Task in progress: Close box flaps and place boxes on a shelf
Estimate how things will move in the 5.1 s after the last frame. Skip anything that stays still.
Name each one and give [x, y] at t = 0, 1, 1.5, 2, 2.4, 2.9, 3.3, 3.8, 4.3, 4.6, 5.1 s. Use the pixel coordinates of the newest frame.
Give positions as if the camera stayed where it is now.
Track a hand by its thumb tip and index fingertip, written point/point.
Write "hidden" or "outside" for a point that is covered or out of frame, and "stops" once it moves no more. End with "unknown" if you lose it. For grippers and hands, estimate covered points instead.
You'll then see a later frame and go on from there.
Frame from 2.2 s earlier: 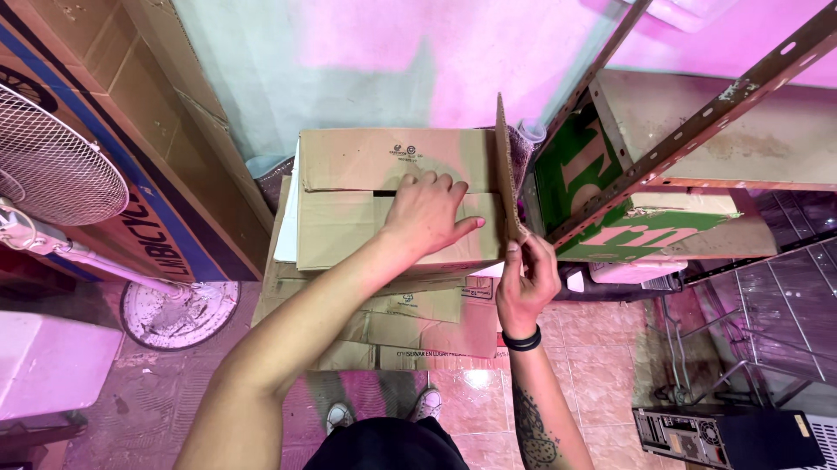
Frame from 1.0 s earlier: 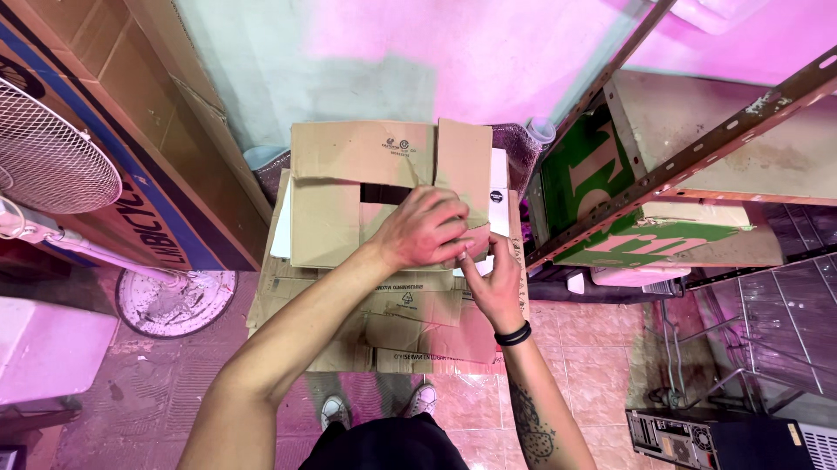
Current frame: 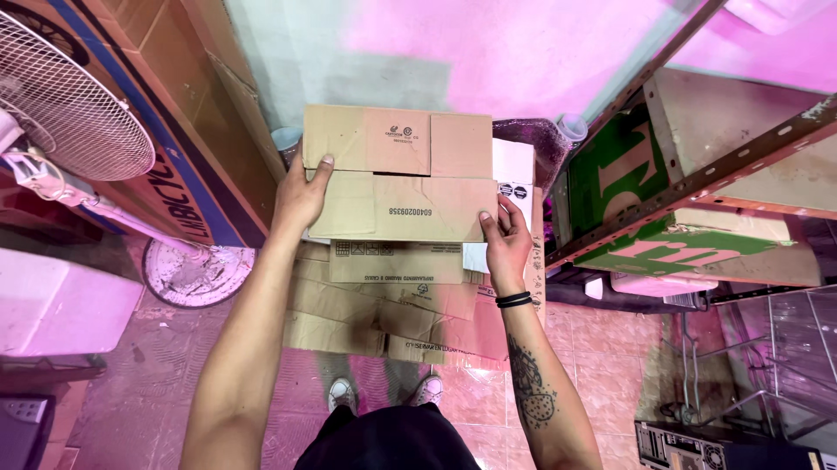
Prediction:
brown cardboard candy box: [399, 175] [432, 154] [439, 186] [441, 193] [433, 194] [433, 185] [439, 187] [436, 203] [427, 197] [425, 203] [423, 207]
left hand: [330, 151]/[304, 134] [346, 243]/[328, 195] [331, 229]/[336, 206] [424, 185]/[419, 159] [391, 156]/[395, 112] [313, 124]/[333, 101] [386, 163]/[377, 124] [367, 155]/[343, 160] [483, 224]/[468, 205] [485, 240]/[477, 221] [491, 255]/[479, 243]
right hand: [484, 214]/[500, 195] [492, 252]/[516, 218] [491, 269]/[531, 228] [509, 279]/[516, 272] [496, 291]/[499, 262] [511, 243]/[536, 229] [495, 253]/[538, 237] [553, 247]/[599, 231] [487, 257]/[487, 246] [528, 254]/[531, 247] [533, 239]/[503, 226]

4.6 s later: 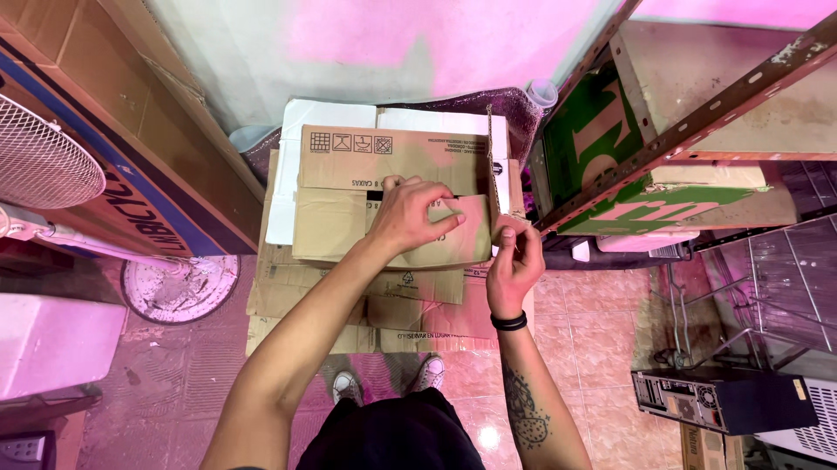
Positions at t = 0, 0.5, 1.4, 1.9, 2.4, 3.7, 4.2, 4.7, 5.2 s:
brown cardboard candy box: [395, 193] [392, 198] [396, 192] [386, 198] [376, 172] [616, 308] [751, 378] [799, 287] [768, 210]
left hand: [461, 223]/[451, 205] [468, 240]/[455, 229] [459, 211]/[460, 173] [329, 157]/[307, 122] [307, 175]/[285, 171] [542, 387]/[513, 328] [675, 413]/[654, 368] [731, 329]/[709, 295] [713, 249]/[690, 233]
right hand: [507, 233]/[509, 224] [509, 218]/[478, 208] [475, 226]/[489, 217] [472, 214]/[502, 199] [455, 222]/[477, 201] [642, 385]/[656, 354] [759, 452]/[766, 432] [808, 357]/[812, 345] [788, 253]/[784, 243]

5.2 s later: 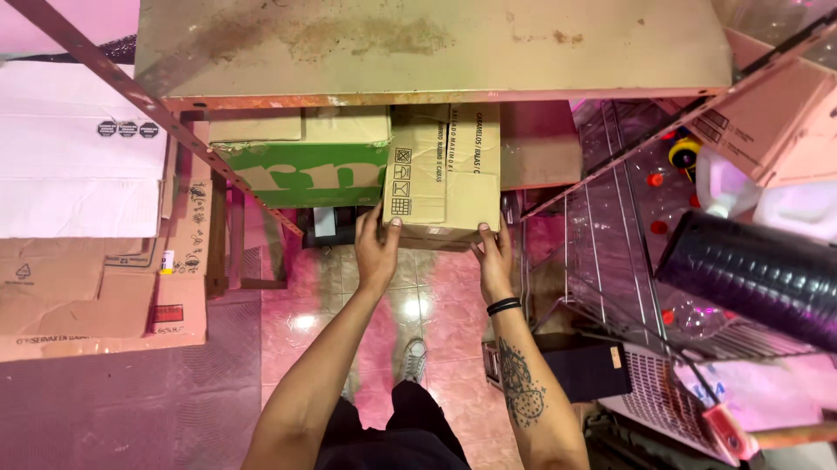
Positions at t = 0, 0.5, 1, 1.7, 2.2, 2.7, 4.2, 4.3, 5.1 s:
brown cardboard candy box: [443, 172] [440, 147] [434, 163] stops
white cardboard box: [79, 154] [79, 154] [79, 154] [79, 154] [79, 154] [79, 154] [78, 119] [50, 136] [63, 140]
left hand: [398, 222]/[383, 202] [391, 173]/[376, 177] [359, 369]/[352, 372] [260, 403]/[260, 395] outside [83, 456]/[94, 453] outside outside outside
right hand: [481, 222]/[500, 209] [475, 164]/[491, 152] [465, 316]/[470, 314] [396, 371]/[393, 367] [279, 402]/[275, 397] [107, 281]/[96, 263] [106, 272]/[114, 261] [31, 298]/[38, 296] [100, 273]/[106, 250]

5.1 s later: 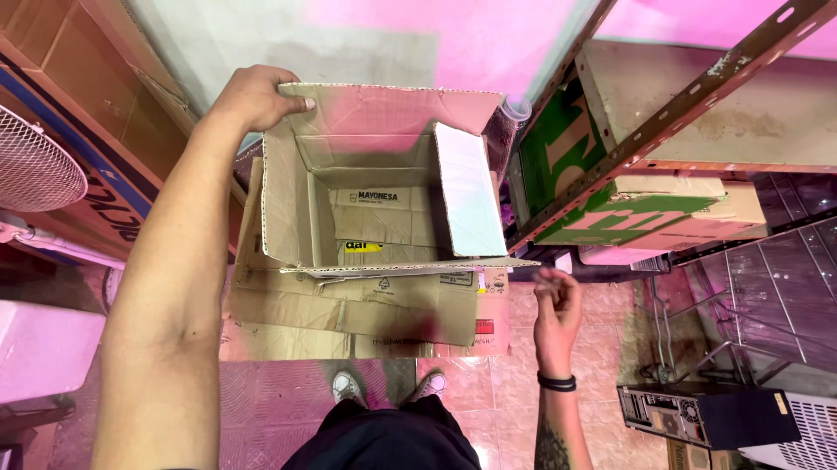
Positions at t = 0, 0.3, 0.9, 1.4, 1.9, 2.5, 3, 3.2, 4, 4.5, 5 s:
white cardboard box: [386, 183] [383, 191] [402, 183] [415, 185] [403, 203] [393, 209] [392, 208] [392, 208] [376, 267] [378, 241] [369, 198]
left hand: [315, 104]/[300, 97] [316, 103]/[302, 99] [311, 101]/[306, 105] [316, 104]/[316, 96] [336, 187]/[347, 181] [463, 235]/[451, 203] [465, 258]/[467, 240] [465, 247]/[465, 234] [298, 258]/[256, 238] [269, 250]/[276, 236] [271, 238]/[269, 223]
right hand: [536, 287]/[545, 269] [494, 282]/[489, 274] [493, 253]/[516, 236] [490, 240]/[511, 234] [488, 246]/[518, 235] [496, 256]/[504, 241] [469, 254]/[479, 227] [464, 251]/[478, 236] [457, 260]/[465, 242] [478, 238]/[479, 219] [452, 261]/[469, 215]

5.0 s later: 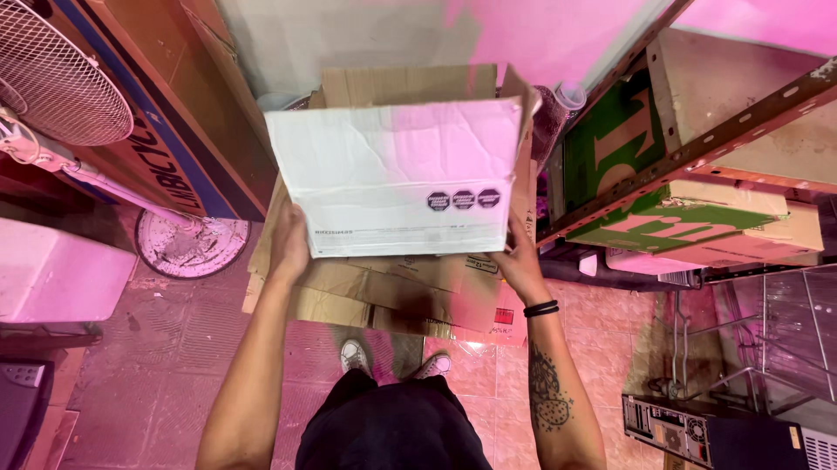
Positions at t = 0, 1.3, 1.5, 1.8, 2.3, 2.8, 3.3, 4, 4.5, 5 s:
white cardboard box: [403, 172] [436, 203] [437, 210] [444, 198] [435, 192] [441, 196] [430, 198] [414, 204] stops
left hand: [302, 199]/[302, 184] [422, 216]/[421, 191] [421, 207]/[420, 185] [380, 188]/[398, 158] [338, 170]/[356, 134] [383, 169]/[405, 151] [400, 203]/[391, 175] [477, 234]/[471, 212] [470, 239]/[472, 232] [455, 221]/[461, 207]
right hand: [479, 247]/[503, 203] [499, 281]/[498, 266] [492, 288]/[507, 255] [509, 267]/[523, 248] [507, 243]/[526, 236] [499, 250]/[521, 238] [514, 256]/[537, 245] [505, 260]/[504, 243] [507, 241]/[489, 247] [470, 252]/[490, 237]

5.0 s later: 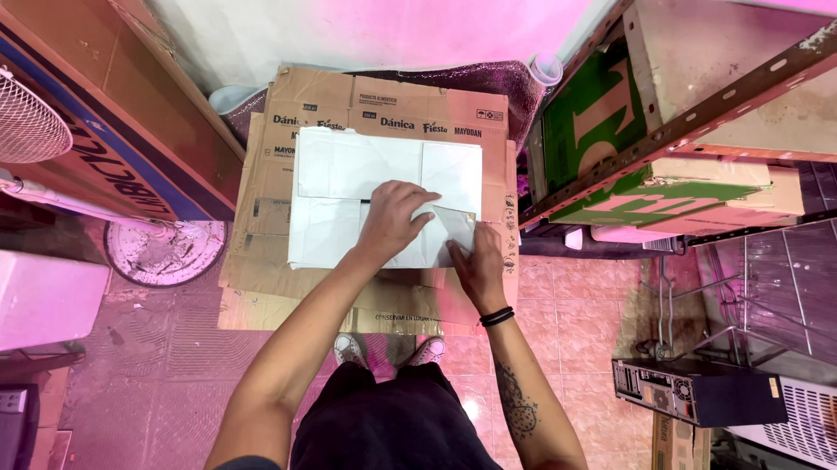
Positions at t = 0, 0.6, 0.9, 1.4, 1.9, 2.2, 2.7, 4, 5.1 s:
white cardboard box: [386, 198] [388, 208] [413, 203] [433, 214] [544, 283] [614, 322] [743, 312] [693, 210] [674, 201]
left hand: [432, 214]/[437, 199] [302, 205]/[273, 185] [346, 247]/[284, 189] [378, 285]/[366, 260] [515, 386]/[503, 353] [608, 418]/[598, 379] [738, 376]/[729, 340] [757, 246]/[737, 231] [632, 394]/[623, 404]
right hand: [449, 245]/[469, 227] [464, 239]/[481, 225] [454, 264]/[466, 248] [462, 322]/[492, 287] [615, 430]/[637, 394] [688, 462]/[710, 438] outside [812, 253]/[820, 238] [697, 360]/[690, 357]

